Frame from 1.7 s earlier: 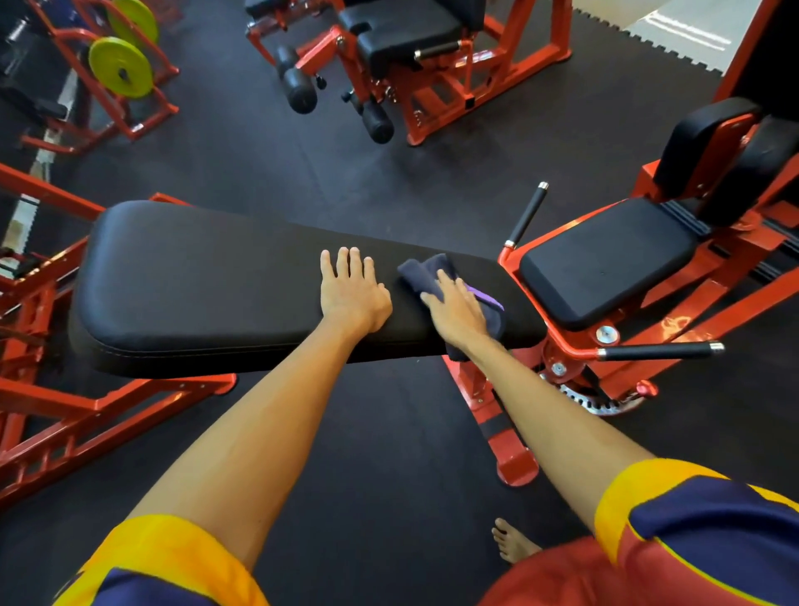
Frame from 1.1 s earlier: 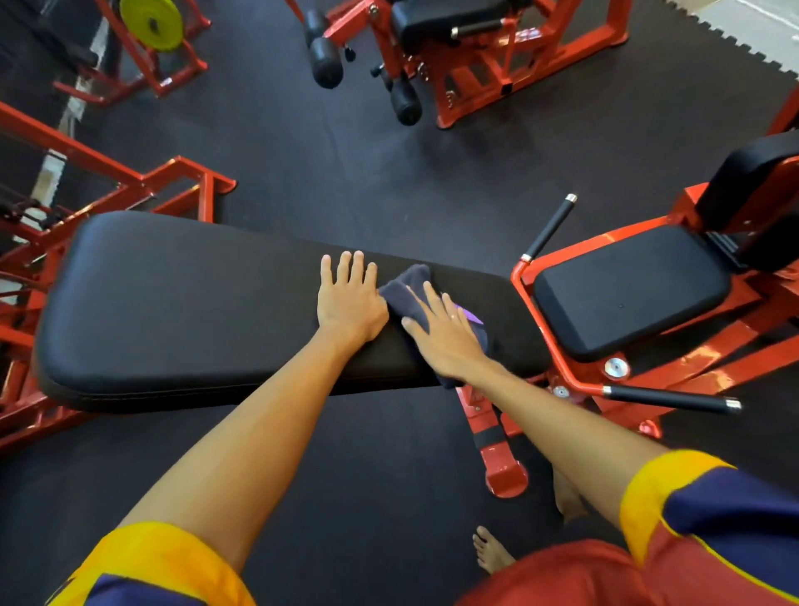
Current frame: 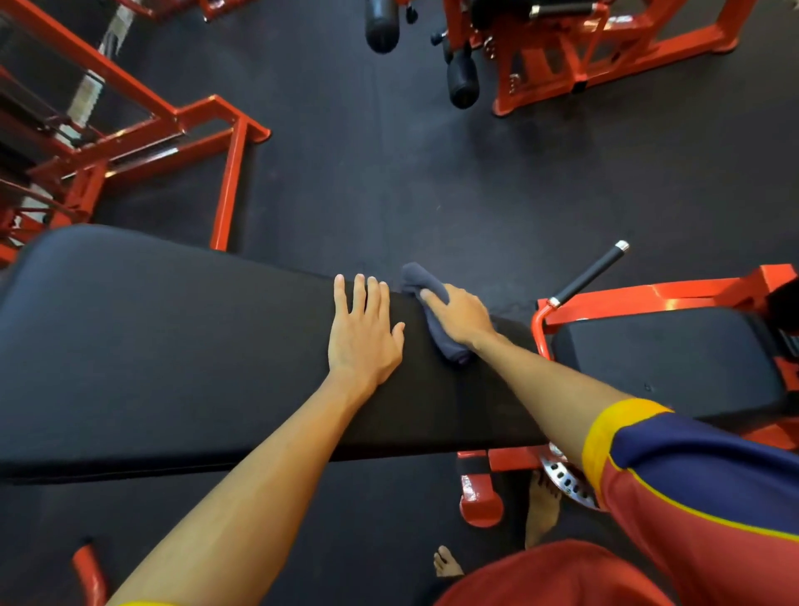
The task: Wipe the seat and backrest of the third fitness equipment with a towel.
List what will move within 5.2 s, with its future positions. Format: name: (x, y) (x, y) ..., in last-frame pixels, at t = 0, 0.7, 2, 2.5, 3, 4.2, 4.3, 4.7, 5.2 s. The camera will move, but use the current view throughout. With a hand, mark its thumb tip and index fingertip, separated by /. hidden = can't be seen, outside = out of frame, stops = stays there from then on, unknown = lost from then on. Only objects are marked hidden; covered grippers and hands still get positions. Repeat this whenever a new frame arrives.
dark blue towel with purple patch: (436, 312) (458, 322) (494, 417) (498, 429) (501, 426) (512, 347) (499, 333) (513, 344) (513, 327)
left hand: (400, 319)/(378, 279) (399, 318)/(377, 280) (431, 363)/(426, 321) (429, 362)/(426, 322) (440, 358)/(436, 318) (455, 344)/(445, 305) (458, 343)/(448, 304) (461, 341)/(451, 302) (465, 338)/(454, 299)
right hand: (427, 287)/(433, 299) (438, 299)/(445, 286) (484, 430)/(517, 404) (496, 441)/(521, 437) (504, 423)/(535, 425) (496, 329)/(512, 310) (476, 327)/(489, 300) (504, 330)/(498, 325) (500, 306)/(501, 310)

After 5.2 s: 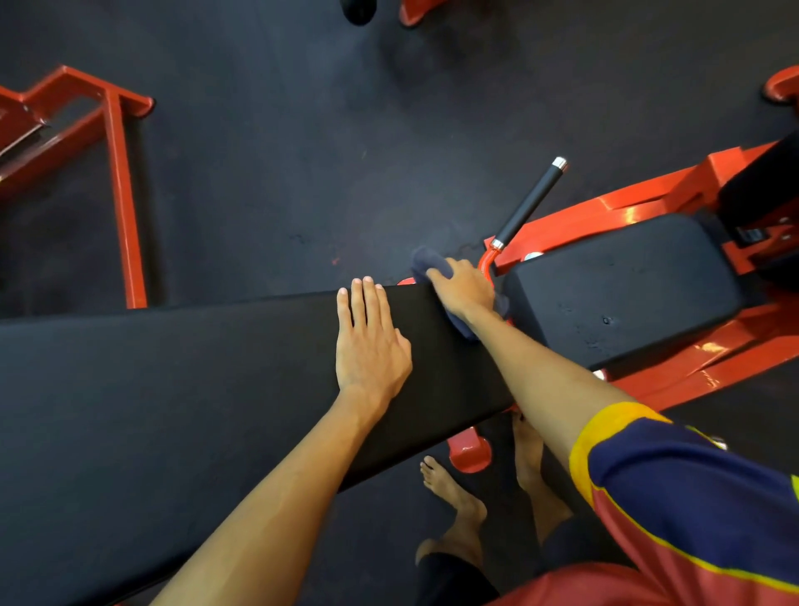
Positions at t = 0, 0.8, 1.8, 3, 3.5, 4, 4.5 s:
dark blue towel with purple patch: (454, 290) (481, 294) (497, 313) (521, 382) (526, 372) (511, 333) (542, 324)
left hand: (395, 325)/(374, 282) (450, 320)/(428, 277) (452, 315)/(431, 275) (470, 349)/(466, 309) (474, 348)/(471, 309) (483, 342)/(478, 304) (496, 346)/(484, 329)
right hand: (434, 271)/(439, 272) (475, 295)/(491, 281) (490, 306)/(504, 308) (510, 375)/(525, 381) (520, 368)/(522, 371) (504, 329)/(514, 326) (533, 329)/(534, 301)

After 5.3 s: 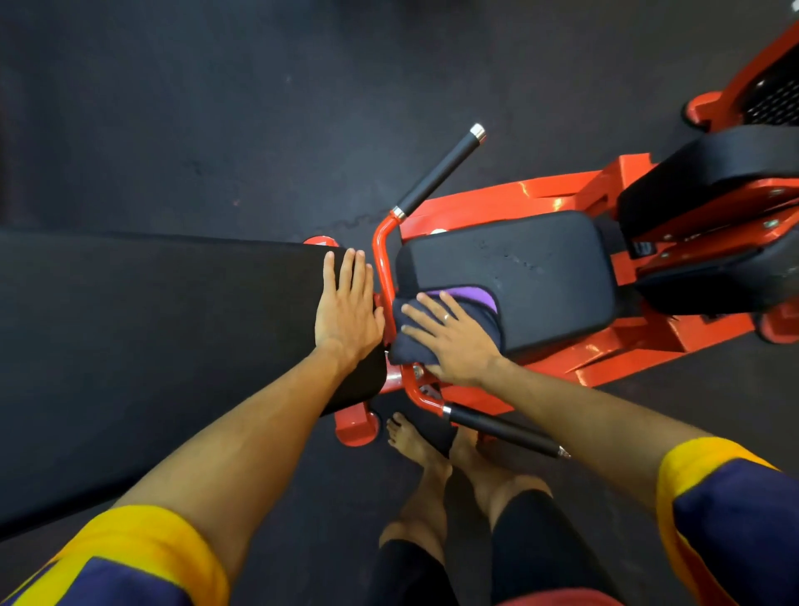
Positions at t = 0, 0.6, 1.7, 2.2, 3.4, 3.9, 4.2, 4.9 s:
dark blue towel with purple patch: (449, 322) (449, 323) (454, 294) (462, 269) (465, 241) (475, 241) (504, 236) (518, 264)
left hand: (383, 300)/(367, 257) (386, 296)/(370, 258) (388, 296)/(371, 258) (406, 291)/(388, 254) (427, 258)/(402, 240) (426, 252)/(405, 236) (427, 257)/(410, 234) (452, 262)/(445, 230)
right hand: (428, 366)/(411, 326) (435, 364)/(415, 334) (428, 324)/(411, 284) (427, 293)/(418, 257) (422, 232)/(438, 226) (438, 248)/(445, 222) (462, 226)/(481, 214) (486, 274)/(496, 233)

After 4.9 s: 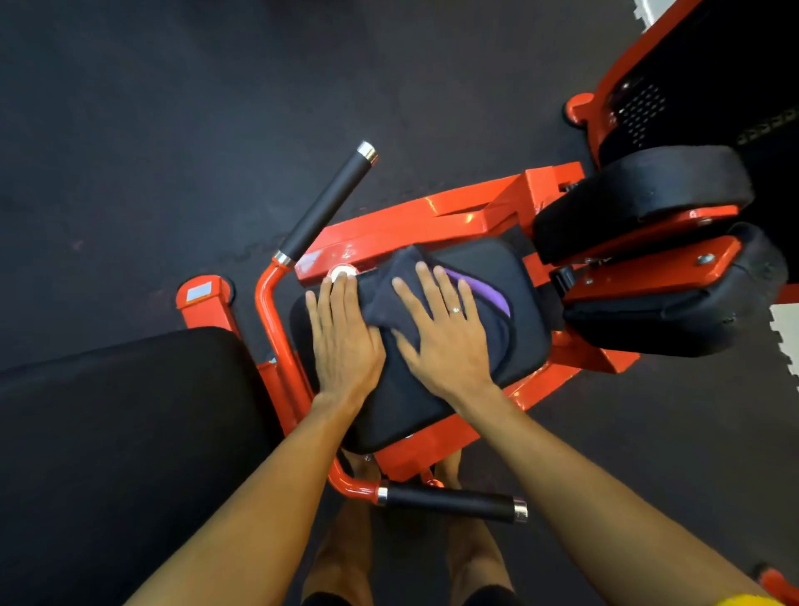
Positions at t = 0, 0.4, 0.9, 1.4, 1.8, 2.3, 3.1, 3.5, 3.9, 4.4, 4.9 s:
dark blue towel with purple patch: (437, 310) (481, 275) (492, 264) (501, 267) (514, 292) (523, 323) (504, 372) (470, 392) (439, 381) (423, 381) (427, 376)
left hand: (360, 314)/(346, 275) (422, 289)/(409, 252) (424, 289)/(408, 251) (426, 290)/(411, 250) (424, 291)/(407, 252) (425, 288)/(409, 249) (430, 307)/(423, 260) (430, 313)/(427, 264) (386, 312)/(389, 267) (364, 322)/(362, 273) (366, 322)/(360, 274)
right hand: (402, 325)/(407, 275) (441, 275)/(454, 234) (462, 243)/(488, 226) (472, 247)/(509, 225) (481, 280)/(537, 269) (493, 312)/(549, 298) (502, 358)/(533, 383) (450, 374)/(507, 377) (399, 378)/(429, 341) (386, 378)/(414, 334) (390, 375)/(419, 332)

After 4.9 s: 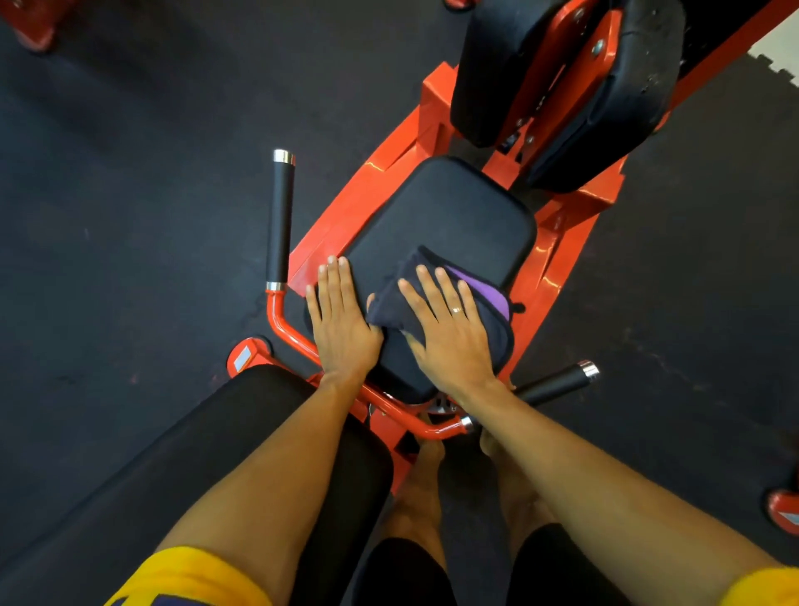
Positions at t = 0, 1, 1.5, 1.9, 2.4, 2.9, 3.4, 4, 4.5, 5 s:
dark blue towel with purple patch: (442, 307) (456, 360) (447, 370) (473, 324) (434, 358) (461, 361) (605, 327) (768, 168) (697, 73) (687, 41)
black thigh pad with red backing plate: (612, 95) (612, 95) (612, 95) (612, 95) (612, 95) (612, 95) (612, 95) (612, 95) (583, 137) (580, 149)
left hand: (368, 297)/(338, 261) (402, 300)/(389, 260) (404, 300)/(388, 261) (399, 310)/(382, 274) (341, 357)/(323, 317) (350, 380)/(328, 348) (509, 319)/(461, 294) (655, 141)/(602, 110) (628, 51)/(590, 42) (618, 107)/(606, 91)
right hand: (413, 326)/(412, 276) (437, 355)/(484, 354) (434, 359)/(479, 361) (452, 326)/(501, 304) (390, 384)/(369, 344) (464, 389)/(435, 352) (605, 330)/(602, 271) (762, 175)/outside (668, 100)/(693, 15) (676, 45)/(645, 2)

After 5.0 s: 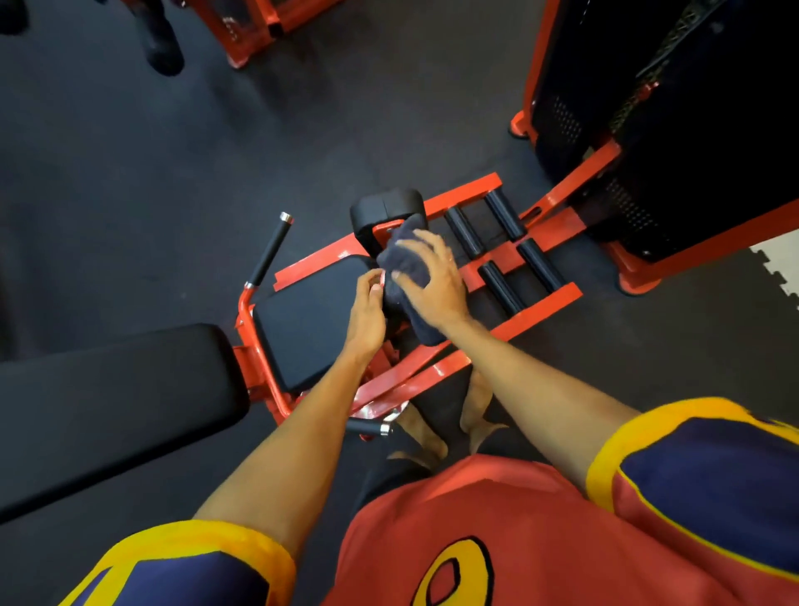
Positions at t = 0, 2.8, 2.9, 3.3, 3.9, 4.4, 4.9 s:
dark blue towel with purple patch: (412, 272) hidden (451, 308) (453, 313) (444, 296) (424, 275) (436, 287)
black thigh pad with red backing plate: (392, 295) hidden (417, 303) (420, 306) (413, 299) stops

